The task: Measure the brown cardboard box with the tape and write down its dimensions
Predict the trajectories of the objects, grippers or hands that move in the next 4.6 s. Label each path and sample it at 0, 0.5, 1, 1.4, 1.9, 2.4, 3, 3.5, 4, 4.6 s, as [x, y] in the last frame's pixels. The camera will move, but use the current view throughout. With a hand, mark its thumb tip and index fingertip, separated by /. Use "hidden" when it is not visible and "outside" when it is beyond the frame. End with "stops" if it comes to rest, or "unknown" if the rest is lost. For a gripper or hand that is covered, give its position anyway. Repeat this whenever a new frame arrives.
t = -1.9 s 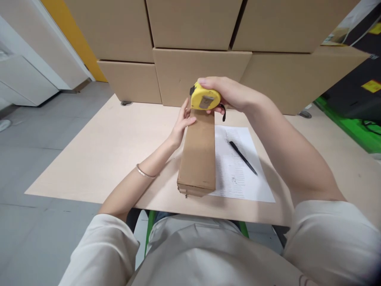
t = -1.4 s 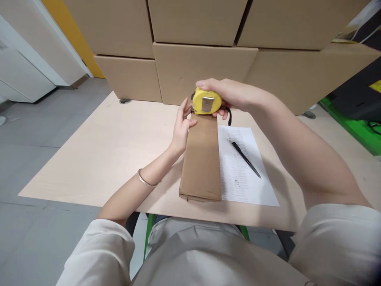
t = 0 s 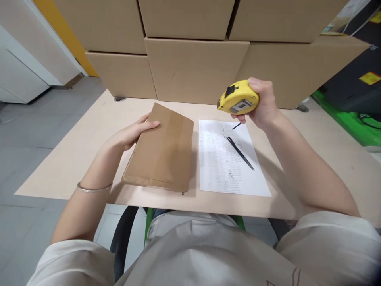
small brown cardboard box: hidden [198, 157] [198, 162] [198, 165] [197, 161] [197, 161] [197, 160] [183, 140] [191, 155] [193, 162]
yellow tape measure: [239, 98] [241, 108] [182, 120] [187, 123] [229, 124] [229, 124] [189, 109] [228, 95] [248, 158] [163, 128]
right hand: [239, 77]/[230, 99] [245, 89]/[234, 109] [170, 101]/[182, 122] [174, 112]/[187, 121] [224, 114]/[224, 125] [223, 113]/[225, 126] [180, 100]/[193, 115] [223, 81]/[219, 97] [249, 144]/[239, 154] [147, 114]/[164, 130]

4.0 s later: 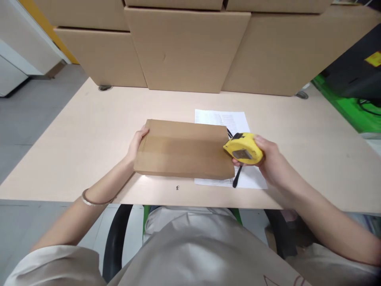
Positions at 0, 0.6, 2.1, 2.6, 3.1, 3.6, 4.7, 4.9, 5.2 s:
yellow tape measure: [244, 149] [150, 120] [241, 125] [233, 123] [173, 118] [191, 142] stops
black pen: [230, 133] [230, 133] [230, 133] [230, 133] [230, 133] [230, 133] [273, 145] stops
left hand: [149, 126]/[158, 126] [154, 140]/[146, 124] [154, 139]/[147, 122] [153, 140]/[139, 118] [153, 140]/[145, 121] stops
right hand: [246, 134]/[236, 146] [130, 103]/[153, 121] [236, 113]/[237, 128] [226, 109]/[230, 124] [161, 114]/[173, 115] [228, 127]/[237, 133] [235, 154]/[248, 155] stops

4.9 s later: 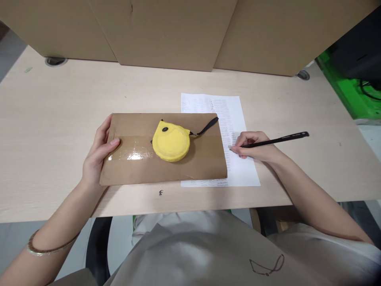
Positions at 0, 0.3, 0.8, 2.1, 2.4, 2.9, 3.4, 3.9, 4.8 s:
yellow tape measure: [171, 141] [171, 141] [171, 141] [171, 141] [171, 141] [171, 141] [171, 141] [171, 141] [236, 123]
black pen: [271, 141] [272, 141] [273, 141] [276, 141] [277, 140] [278, 140] [239, 125] [226, 138] [226, 138]
left hand: [122, 136]/[114, 115] [122, 136]/[114, 115] [122, 138]/[113, 115] [122, 138]/[114, 115] [122, 138]/[115, 115] [122, 137]/[114, 115] [123, 138]/[114, 115] [123, 138]/[117, 116] [111, 135]/[115, 126]
right hand: [226, 150]/[241, 150] [226, 151]/[241, 150] [226, 150]/[242, 150] [226, 150]/[244, 150] [227, 150]/[245, 150] [227, 151]/[246, 150] [226, 135]/[250, 146] [221, 109]/[228, 121] [242, 109]/[222, 124]

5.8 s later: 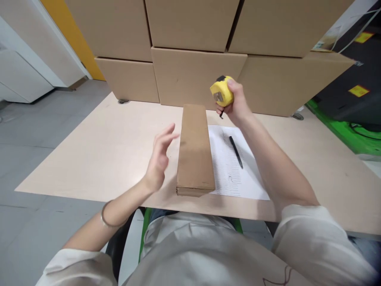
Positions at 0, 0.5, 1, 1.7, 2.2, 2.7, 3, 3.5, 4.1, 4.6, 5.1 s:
small brown cardboard box: [195, 149] [196, 154] [197, 154] [194, 153] [161, 152] [198, 161] [195, 164] [195, 168] [197, 165] stops
yellow tape measure: [222, 91] [188, 97] [216, 99] [218, 101] [236, 103] [246, 122] [205, 125] [179, 125] [230, 130] stops
left hand: [168, 158]/[178, 135] [188, 126]/[171, 96] [187, 126]/[178, 101] [185, 126]/[177, 101] [157, 127]/[155, 119] [188, 138]/[188, 131] [181, 142]/[173, 134] [175, 141]/[159, 123] [174, 143]/[169, 125] stops
right hand: [222, 72]/[216, 91] [172, 74]/[185, 99] [211, 80]/[215, 98] [212, 78]/[212, 100] [240, 78]/[230, 104] [245, 104]/[236, 121] [196, 108]/[199, 126] [164, 121]/[177, 129] [226, 125]/[227, 133] [227, 126]/[225, 134] [223, 123]/[224, 133]

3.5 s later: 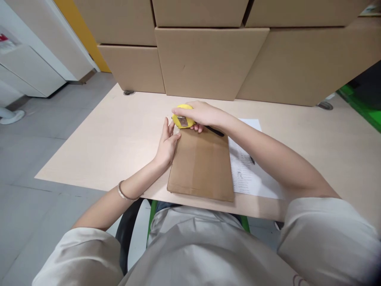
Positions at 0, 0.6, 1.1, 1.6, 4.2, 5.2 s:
small brown cardboard box: [201, 163] [203, 159] [203, 159] [203, 159] [201, 162] [200, 155]
yellow tape measure: [184, 117] [243, 123] [243, 124] [242, 123] [160, 122] [259, 134]
left hand: [180, 134]/[164, 114] [179, 136]/[174, 116] [179, 136]/[176, 117] [180, 136]/[176, 117] [169, 143]/[161, 127] [168, 143]/[162, 124]
right hand: [169, 112]/[182, 121] [237, 116]/[238, 125] [238, 117]/[236, 126] [234, 114]/[234, 125] [140, 119]/[158, 124] [254, 129]/[252, 135]

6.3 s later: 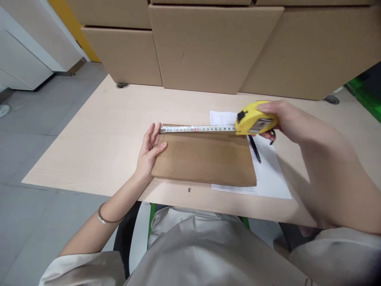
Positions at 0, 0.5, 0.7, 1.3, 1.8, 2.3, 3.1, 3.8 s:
small brown cardboard box: [204, 156] [202, 158] [199, 155] [197, 154] stops
yellow tape measure: [257, 119] [175, 117] [198, 137] [206, 146] stops
black pen: [254, 148] [254, 148] [254, 148] [252, 142] [308, 155] [306, 159] [307, 159] [310, 158]
right hand: [247, 110]/[247, 124] [163, 123]/[181, 119] [187, 148]/[196, 132] [252, 143]/[266, 154] [259, 157]/[274, 158] [256, 163]/[268, 164] [256, 163]/[270, 164] [256, 163]/[272, 164]

